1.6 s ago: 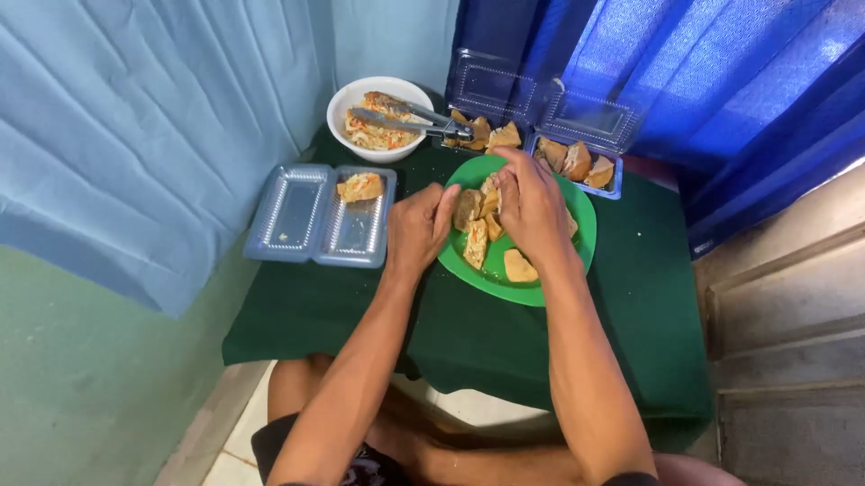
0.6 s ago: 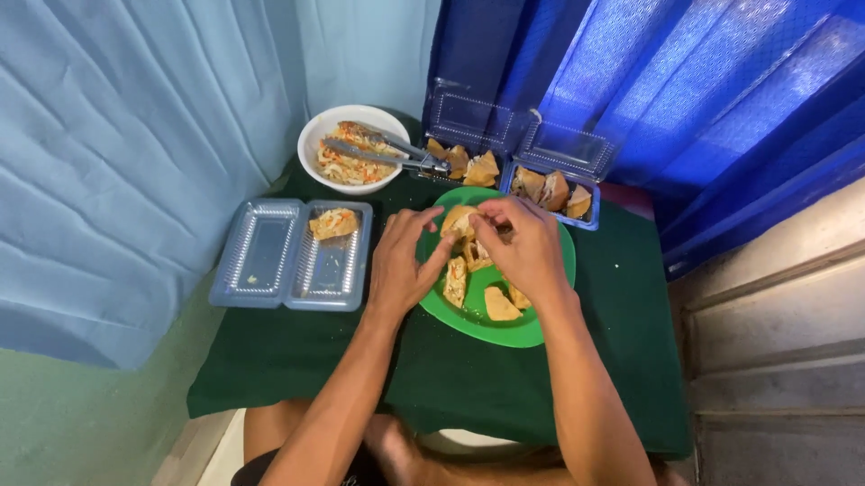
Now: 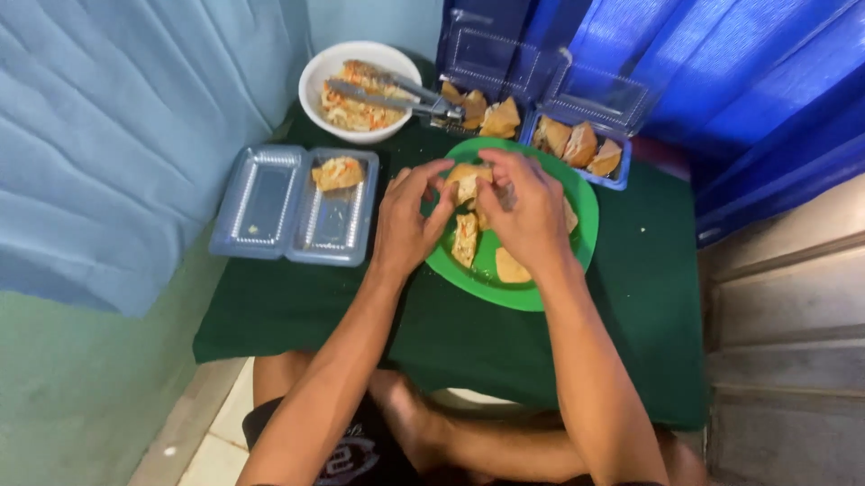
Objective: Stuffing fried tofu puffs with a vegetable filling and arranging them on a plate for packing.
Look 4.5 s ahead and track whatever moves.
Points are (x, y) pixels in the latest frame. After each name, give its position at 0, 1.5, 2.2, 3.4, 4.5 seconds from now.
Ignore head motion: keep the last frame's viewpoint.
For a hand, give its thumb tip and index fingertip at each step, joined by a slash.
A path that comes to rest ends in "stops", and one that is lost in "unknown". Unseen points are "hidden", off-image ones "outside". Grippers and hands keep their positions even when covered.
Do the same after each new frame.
slit fried tofu puff: (468, 180) (464, 188) (458, 183) (445, 177) (439, 172)
left hand: (456, 188)/(450, 161) (462, 200)/(468, 166) (450, 195)/(455, 182) (431, 183)/(440, 167) (428, 177)/(435, 163)
right hand: (482, 186)/(481, 155) (477, 186)/(474, 178) (469, 186)/(478, 177) (473, 193)/(480, 196) (493, 169)/(504, 211)

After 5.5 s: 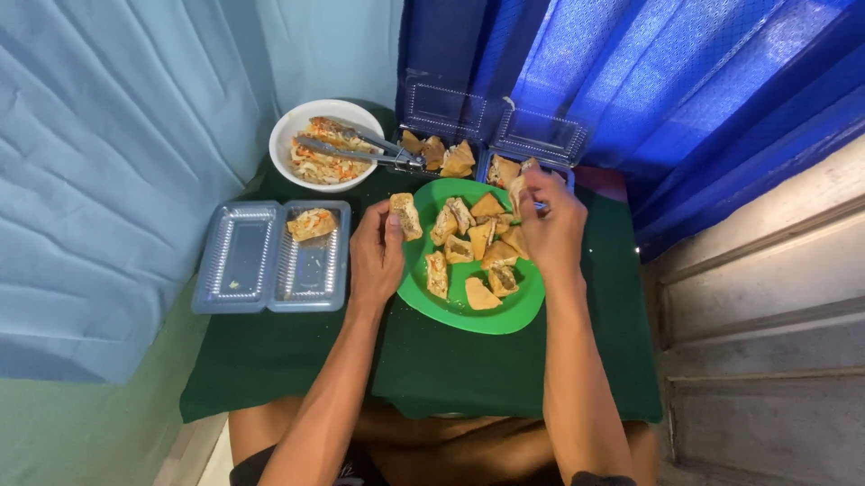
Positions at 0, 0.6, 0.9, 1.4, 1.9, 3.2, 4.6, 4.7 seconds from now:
slit fried tofu puff: (406, 216) (405, 216) (405, 219) (397, 222) (393, 215) (391, 215) (297, 175) (260, 151)
left hand: (389, 219)/(400, 208) (390, 220)/(398, 209) (388, 222)/(398, 211) (379, 223)/(390, 220) (381, 219)/(389, 205) (377, 223)/(387, 207) (317, 190)/(287, 191) (283, 163)/(250, 158)
right hand: (520, 195)/(520, 178) (505, 202)/(500, 206) (494, 195)/(500, 235) (454, 216)/(455, 229) (418, 201)/(422, 210) (444, 216)/(436, 198) (401, 183)/(411, 148) (387, 181)/(398, 145)

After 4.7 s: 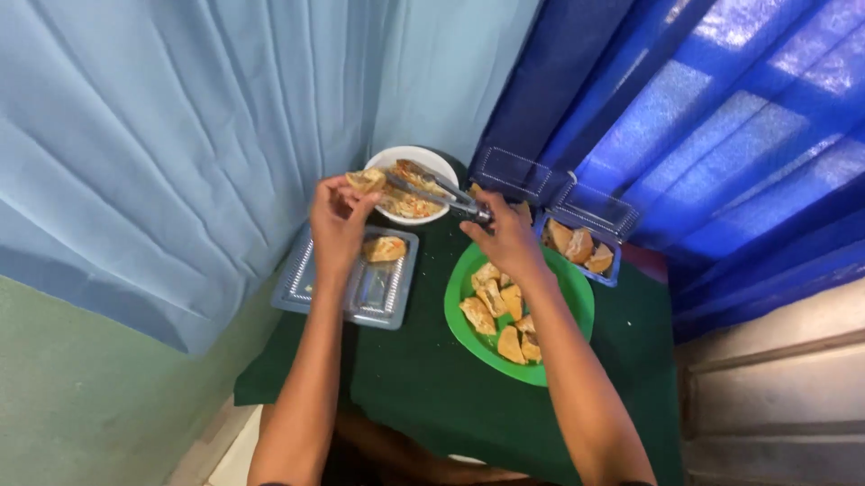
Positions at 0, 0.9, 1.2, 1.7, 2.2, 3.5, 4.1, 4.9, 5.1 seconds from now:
metal tongs: (441, 193) (434, 180) (457, 178) (461, 166) (450, 197) (439, 195) (460, 196) (465, 200) (449, 203)
left hand: (381, 194)/(354, 184) (385, 177)/(365, 175) (375, 170)/(360, 171) (378, 172)/(365, 174) (381, 175)/(364, 173) (369, 168)/(357, 175) (374, 171)/(360, 174) (378, 178)/(363, 167) (380, 178)/(365, 167)
right hand: (462, 226)/(478, 197) (444, 167)/(453, 184) (464, 154)/(481, 176) (464, 152)/(476, 164) (449, 192)/(462, 190) (444, 192)/(458, 191) (464, 189)/(479, 188) (476, 195)/(487, 195) (456, 197)/(472, 193)

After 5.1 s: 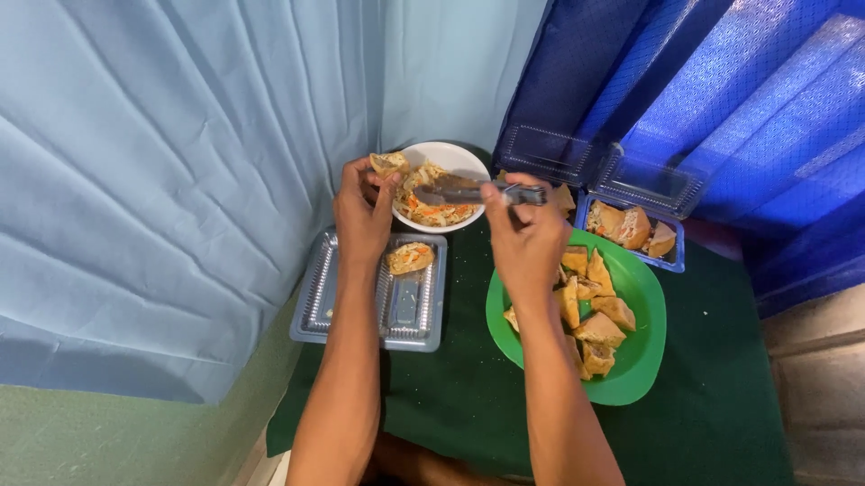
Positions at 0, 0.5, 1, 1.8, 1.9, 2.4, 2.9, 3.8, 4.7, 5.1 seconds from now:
slit fried tofu puff: (389, 163) (393, 167) (396, 169) (402, 177) (407, 178) (406, 178) (406, 176) (411, 173) (393, 164) (396, 166)
metal tongs: (481, 194) (510, 183) (504, 187) (506, 189) (510, 186) (518, 180) (521, 178) (515, 176) (512, 181) (489, 189)
left hand: (396, 174)/(377, 163) (406, 177)/(383, 175) (408, 179)/(382, 174) (416, 190)/(389, 182) (414, 190)/(392, 181) (410, 192)/(394, 168) (413, 192)/(392, 170) (420, 193)/(398, 165) (403, 177)/(378, 161) (407, 178)/(381, 163)
right hand: (488, 186)/(506, 179) (517, 177)/(525, 176) (511, 179)/(521, 179) (513, 182)/(524, 180) (523, 184)/(531, 183) (554, 182)/(556, 183) (565, 181)/(563, 187) (574, 174)/(554, 192) (527, 174)/(542, 174) (502, 182)/(520, 186)

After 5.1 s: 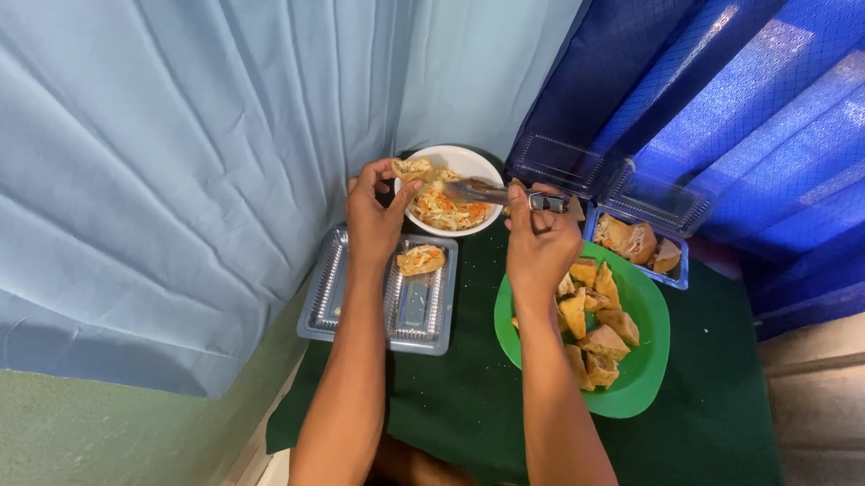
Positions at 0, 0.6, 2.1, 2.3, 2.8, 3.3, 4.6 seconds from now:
metal tongs: (504, 196) (515, 193) (513, 186) (531, 189) (504, 199) (507, 200) (517, 191)
left hand: (423, 181)/(397, 165) (420, 186)/(398, 166) (432, 196)/(410, 173) (425, 191)/(403, 171) (421, 186)/(397, 169) (422, 186)/(399, 169) (428, 195)/(411, 172)
right hand: (519, 190)/(535, 195) (531, 189)/(542, 190) (550, 189)/(555, 192) (562, 186)/(570, 190) (511, 195)/(527, 194) (516, 193)/(533, 195) (534, 187)/(545, 182)

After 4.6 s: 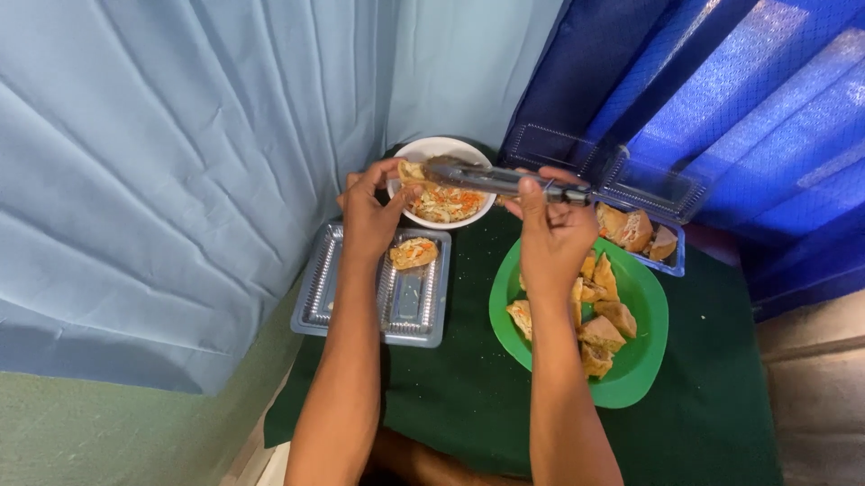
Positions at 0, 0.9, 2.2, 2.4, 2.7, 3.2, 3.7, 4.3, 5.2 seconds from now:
slit fried tofu puff: (416, 174) (419, 172) (423, 176) (422, 176) (425, 177) (418, 173) (400, 165) stops
metal tongs: (510, 182) (535, 187) (537, 183) (519, 184) (518, 188) (509, 165) (457, 168) (488, 161) (491, 148)
left hand: (421, 188)/(404, 165) (424, 188)/(403, 165) (430, 193)/(410, 166) (431, 190)/(412, 163) (431, 192)/(416, 165) (423, 185)/(403, 155) (409, 174)/(383, 154) stops
right hand: (526, 178)/(538, 173) (555, 179)/(563, 180) (581, 181)/(579, 182) (553, 174)/(557, 175) (540, 179)/(549, 175) (526, 156)/(540, 146) (451, 156)/(474, 150) (502, 137)/(510, 151) (491, 134)/(506, 136)

